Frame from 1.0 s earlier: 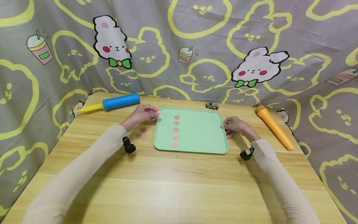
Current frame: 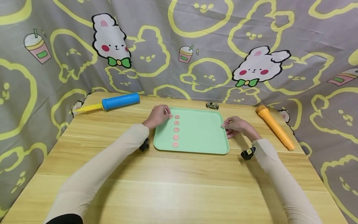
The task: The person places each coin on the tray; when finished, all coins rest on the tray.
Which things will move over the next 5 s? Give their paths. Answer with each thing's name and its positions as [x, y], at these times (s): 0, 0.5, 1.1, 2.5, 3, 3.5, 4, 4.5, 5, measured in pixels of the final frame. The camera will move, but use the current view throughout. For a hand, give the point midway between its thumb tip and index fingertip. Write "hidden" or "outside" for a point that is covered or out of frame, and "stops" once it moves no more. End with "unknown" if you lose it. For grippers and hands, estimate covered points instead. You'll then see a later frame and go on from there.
copper coin: [130, 139] [130, 139] [130, 139] [130, 139] [132, 135] [132, 132] [133, 131] [134, 130] [140, 127]
left hand: [170, 115] [170, 114] [166, 109] [137, 130] [133, 133] [132, 132] [132, 132] [133, 130] [142, 121]

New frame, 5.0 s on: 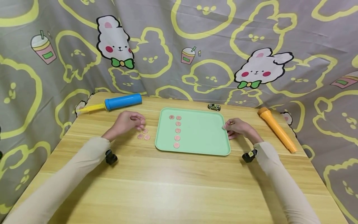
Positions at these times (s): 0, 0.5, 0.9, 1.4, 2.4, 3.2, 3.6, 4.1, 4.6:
copper coin: [142, 127] [157, 118] [166, 118] [170, 123] stops
left hand: [144, 121] [157, 117] [164, 117] [172, 122] [169, 121] [157, 111] [150, 114] [147, 129] [144, 130]

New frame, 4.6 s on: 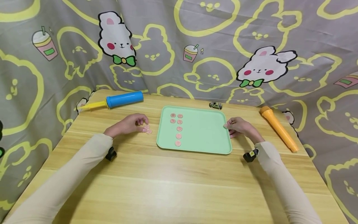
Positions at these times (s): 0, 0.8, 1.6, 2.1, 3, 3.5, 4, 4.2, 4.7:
copper coin: [144, 130] [143, 127] [149, 123] [163, 121] [172, 127] stops
left hand: [146, 128] [142, 126] [149, 120] [163, 119] [175, 126] [173, 126] [173, 127] [173, 126] [173, 123]

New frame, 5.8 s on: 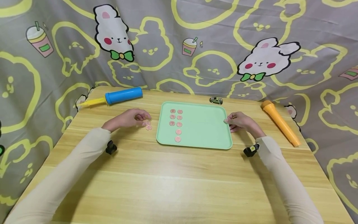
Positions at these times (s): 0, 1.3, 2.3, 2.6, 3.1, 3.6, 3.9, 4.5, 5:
copper coin: [147, 123] [144, 121] [148, 118] [149, 117] [152, 116] [161, 122] [167, 126] [170, 129] [170, 130]
left hand: [148, 121] [145, 122] [148, 116] [149, 116] [152, 116] [162, 121] [168, 125] [171, 128] [171, 129]

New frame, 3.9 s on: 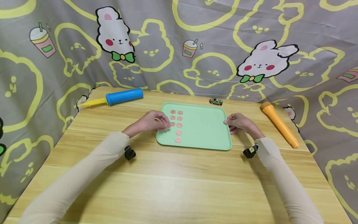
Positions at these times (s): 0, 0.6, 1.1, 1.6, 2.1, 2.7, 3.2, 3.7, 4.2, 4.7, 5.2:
left hand: [168, 125] [171, 129] [171, 130] [172, 130] [172, 130] [172, 125] [164, 116] [154, 121] [150, 130] [149, 130] [152, 123]

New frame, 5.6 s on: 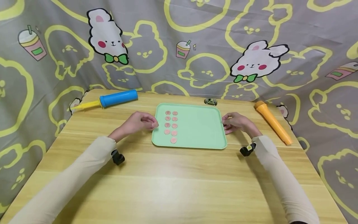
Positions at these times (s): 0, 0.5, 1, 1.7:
copper coin: [156, 126] [164, 135] [165, 138] [165, 139]
left hand: [156, 124] [166, 134] [166, 138] [165, 138]

